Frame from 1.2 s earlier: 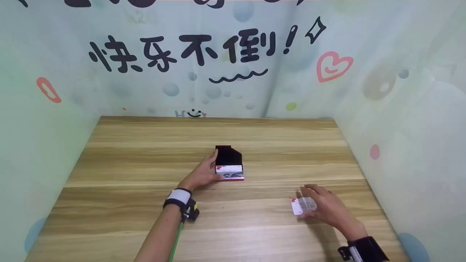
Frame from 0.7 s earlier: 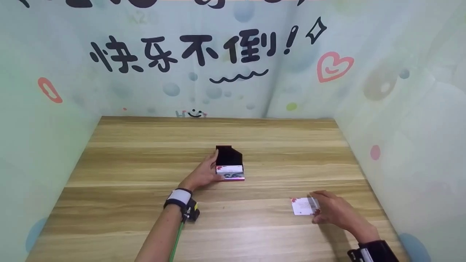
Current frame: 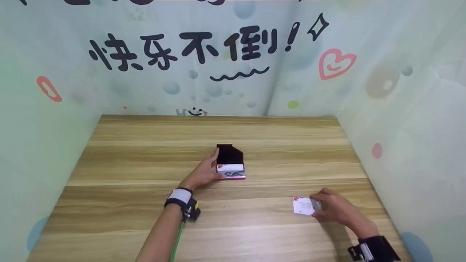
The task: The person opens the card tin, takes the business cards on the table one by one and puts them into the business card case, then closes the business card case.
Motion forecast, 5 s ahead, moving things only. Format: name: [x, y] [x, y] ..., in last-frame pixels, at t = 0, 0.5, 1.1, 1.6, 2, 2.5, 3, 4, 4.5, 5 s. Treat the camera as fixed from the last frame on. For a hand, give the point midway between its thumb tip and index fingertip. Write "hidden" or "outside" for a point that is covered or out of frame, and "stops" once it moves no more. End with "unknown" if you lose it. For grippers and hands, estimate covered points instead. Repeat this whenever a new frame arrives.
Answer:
white business card with red corner: [307, 206] [307, 205] [305, 204] [298, 197] [292, 191] [285, 184] [274, 174] [251, 162] [238, 162] [232, 161]
right hand: [311, 201] [310, 203] [309, 202] [303, 196] [296, 189] [290, 182] [279, 172] [255, 162] [244, 160] [238, 160]

